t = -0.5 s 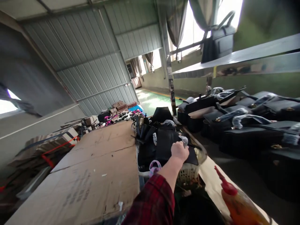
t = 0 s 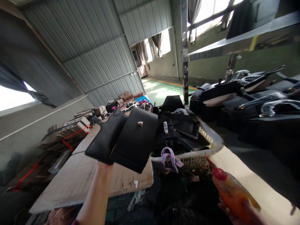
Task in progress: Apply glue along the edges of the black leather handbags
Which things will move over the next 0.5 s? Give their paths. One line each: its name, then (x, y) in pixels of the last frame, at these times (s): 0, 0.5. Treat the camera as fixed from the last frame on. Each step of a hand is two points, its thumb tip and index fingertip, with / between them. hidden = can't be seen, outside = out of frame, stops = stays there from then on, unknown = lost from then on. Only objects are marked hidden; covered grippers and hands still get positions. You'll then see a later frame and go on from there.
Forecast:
black leather handbag: (130, 139) (114, 170)
left hand: (101, 141)/(106, 138) (73, 193)/(74, 190)

